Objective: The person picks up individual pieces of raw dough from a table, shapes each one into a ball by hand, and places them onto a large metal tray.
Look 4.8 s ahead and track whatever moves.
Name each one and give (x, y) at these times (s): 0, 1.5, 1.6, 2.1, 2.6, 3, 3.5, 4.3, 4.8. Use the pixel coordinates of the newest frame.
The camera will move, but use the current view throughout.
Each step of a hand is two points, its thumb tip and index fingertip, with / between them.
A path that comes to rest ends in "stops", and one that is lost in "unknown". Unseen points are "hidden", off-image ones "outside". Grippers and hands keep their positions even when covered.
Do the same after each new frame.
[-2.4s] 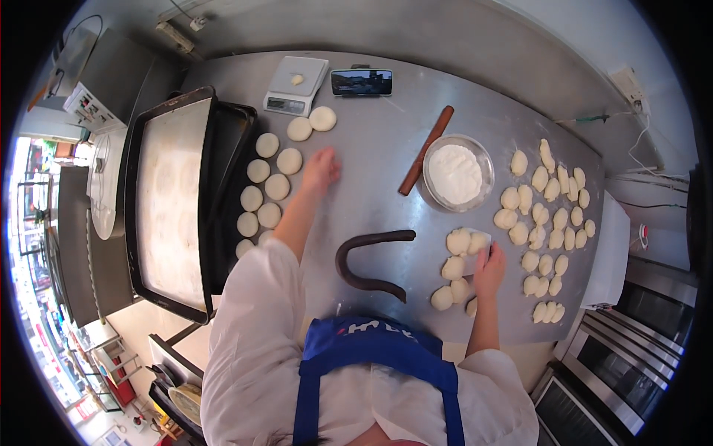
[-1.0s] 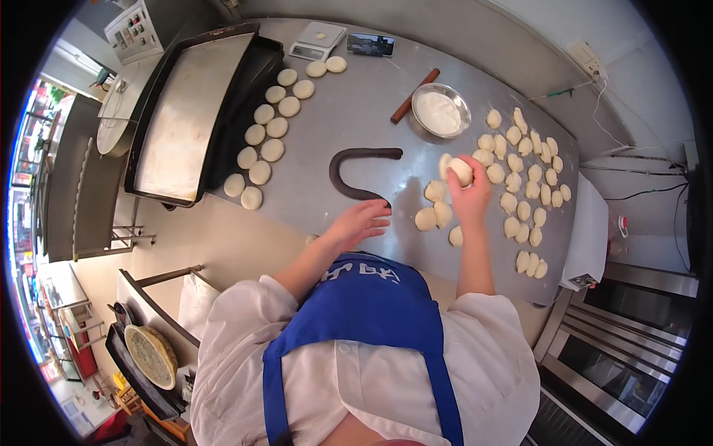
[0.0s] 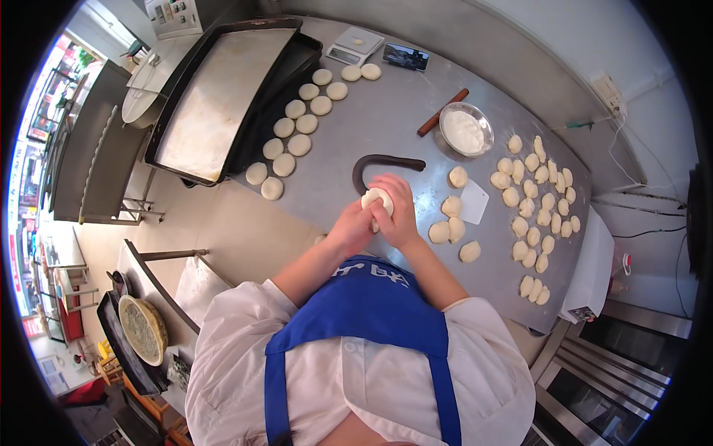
white dough piece: (377, 202) hidden hidden hidden (379, 210) (384, 230) (380, 224) (372, 214) (367, 213)
left hand: (377, 203)/(387, 197) (370, 190)/(377, 182) (379, 194)/(376, 184) (356, 186)/(382, 185) (386, 204)/(391, 203) (390, 230)/(389, 205) (381, 241)/(393, 212) (370, 200)/(382, 202) (374, 208)/(376, 204)
right hand: (382, 199)/(378, 186) (380, 201)/(378, 205) (387, 198)/(384, 202) (364, 195)/(356, 185) (382, 192)/(372, 189) (403, 220)/(409, 209) (404, 216)/(408, 218) (401, 194)/(399, 193) (379, 216)/(379, 209)

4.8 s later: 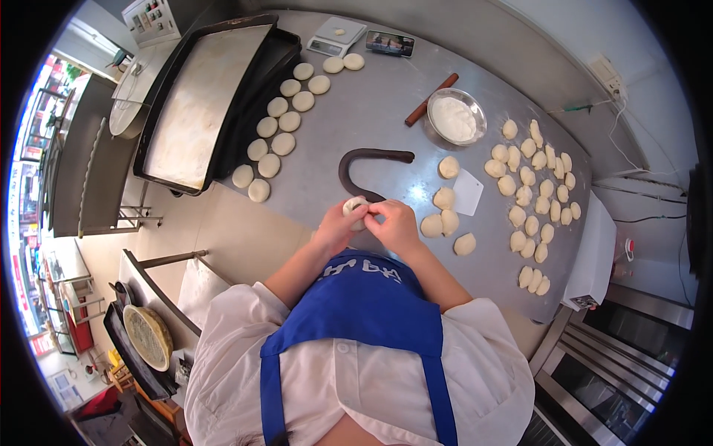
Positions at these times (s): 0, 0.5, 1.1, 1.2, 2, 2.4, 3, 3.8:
white dough piece: (355, 211) (349, 218) (352, 208) (356, 211) (361, 210) (366, 207) (367, 198) hidden
left hand: (362, 206)/(365, 201) (339, 199)/(355, 203) (344, 197)/(360, 200) (349, 201)/(365, 204) (358, 196)/(375, 193) (379, 212)/(386, 194) (373, 198)/(382, 185) (385, 180)/(400, 179)
right hand: (367, 215)/(367, 207) (372, 209)/(377, 197) (411, 189)/(412, 210) (413, 186)/(407, 203) (371, 216)/(371, 194) (376, 203)/(367, 191) (377, 196)/(367, 185) (403, 176)/(393, 160)

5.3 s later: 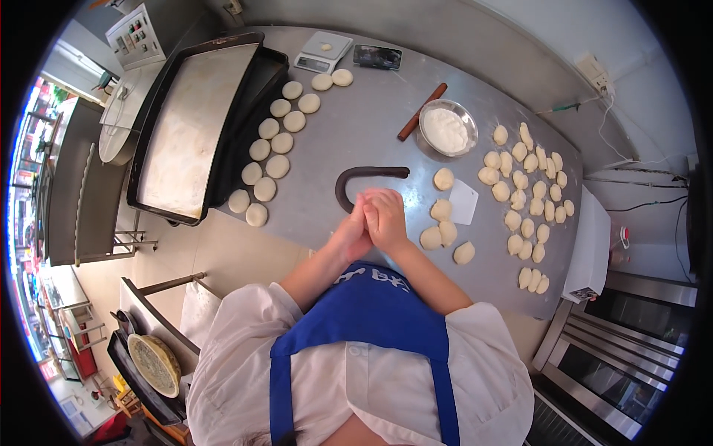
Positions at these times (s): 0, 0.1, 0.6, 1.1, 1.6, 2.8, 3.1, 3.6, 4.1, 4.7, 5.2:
white dough piece: hidden (356, 211) hidden hidden hidden hidden (313, 218) (338, 94) stops
white dough piece: (443, 178) (443, 178) (443, 178) (443, 178) (443, 178) (443, 178) (443, 178) (444, 186) (405, 182) (383, 216) (362, 212)
left hand: (354, 193)/(382, 198) (337, 191)/(374, 193) (327, 210)/(337, 202) (330, 197)/(318, 175) (332, 201)/(320, 175) (315, 208)/(305, 194) (317, 220)/(310, 215) (334, 102)/(333, 108) (350, 192)/(362, 196) (381, 215)/(389, 201) (366, 207)/(378, 193)
right hand: (361, 209)/(360, 199) (354, 211)/(354, 199) (330, 220)/(337, 189) (396, 209)/(403, 193) (385, 210)/(393, 196) (396, 211)/(397, 206) (431, 191)/(432, 188) (445, 193)/(458, 187) (406, 183)/(413, 173) (387, 209)/(381, 199) (377, 206)/(365, 194)

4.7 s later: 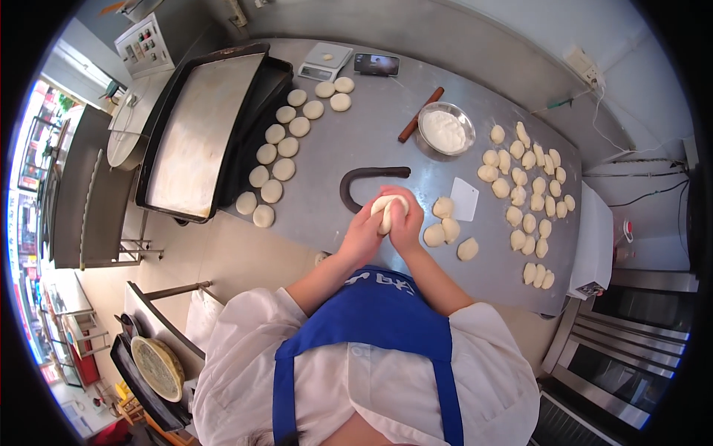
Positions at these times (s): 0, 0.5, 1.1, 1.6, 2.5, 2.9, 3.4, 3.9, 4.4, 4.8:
white dough piece: (388, 210) (367, 204) (367, 211) (370, 227) (363, 232) (360, 234) (370, 231) (357, 218) (333, 235) (353, 233)
left hand: (385, 210)/(393, 198) (371, 201)/(382, 189) (367, 201)/(384, 195) (353, 201)/(381, 203) (377, 250)/(380, 216) (370, 226)/(370, 224) (365, 216)/(379, 218) (370, 216)/(373, 211) (330, 223)/(340, 224) (342, 216)/(359, 219)
right hand: (391, 204)/(385, 195) (382, 198)/(370, 188) (383, 196)/(372, 185) (366, 203)/(365, 210) (386, 223)/(391, 220) (414, 206)/(411, 219) (388, 204)/(387, 204) (370, 225)/(371, 216) (372, 224)/(375, 206) (367, 220)/(368, 216)

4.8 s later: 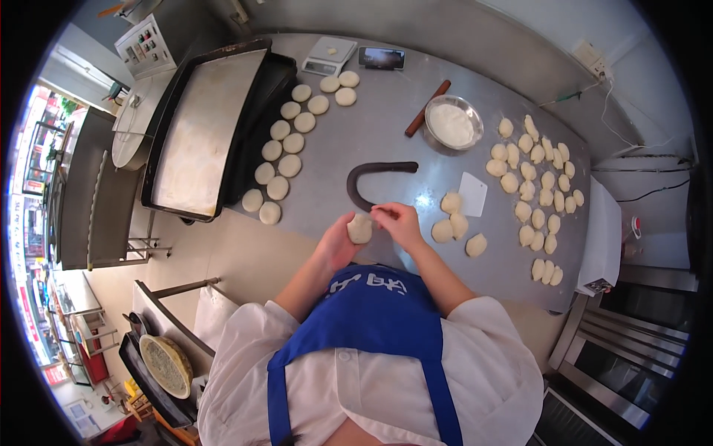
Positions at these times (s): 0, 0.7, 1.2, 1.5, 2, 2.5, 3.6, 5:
white dough piece: (360, 229) (363, 221) (353, 232) (356, 231) (361, 216) (375, 220) hidden (385, 182)
left hand: (348, 211)/(366, 214) (358, 211)/(373, 211) (348, 218)/(360, 221) (349, 220)/(359, 219) (361, 208)/(366, 201) (377, 218)/(387, 205) (369, 180)/(383, 174) (375, 166)/(396, 171)
right hand: (373, 215)/(374, 211) (418, 182)/(407, 197) (391, 219)/(395, 210) (390, 220)/(393, 215) (375, 216)/(370, 209) (380, 210)/(368, 204) (384, 179)/(382, 186) (393, 178)/(390, 163)

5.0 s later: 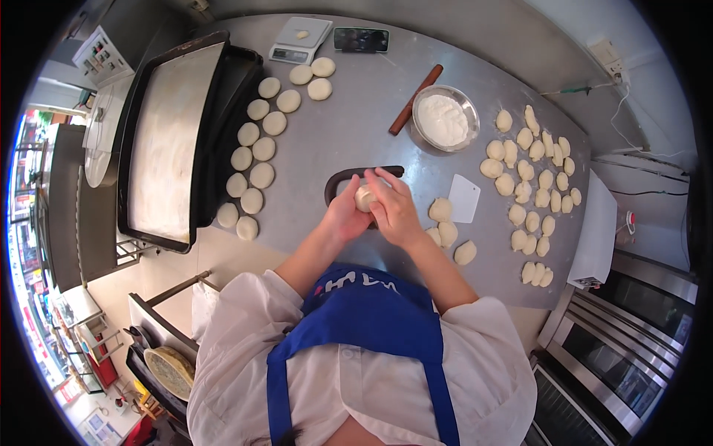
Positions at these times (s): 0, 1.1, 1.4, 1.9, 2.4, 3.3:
white dough piece: (367, 197) (302, 221) hidden hidden hidden (316, 110)
left hand: (355, 177)/(380, 180) (317, 223)/(302, 204) (323, 207)/(306, 184) (326, 202)/(312, 175) (309, 211)/(292, 195) (322, 117)/(305, 103)
right hand: (375, 196)/(372, 179) (327, 211)/(339, 181) (379, 219)/(388, 201) (383, 217)/(390, 199) (408, 235)/(410, 222) (424, 283)/(429, 277)

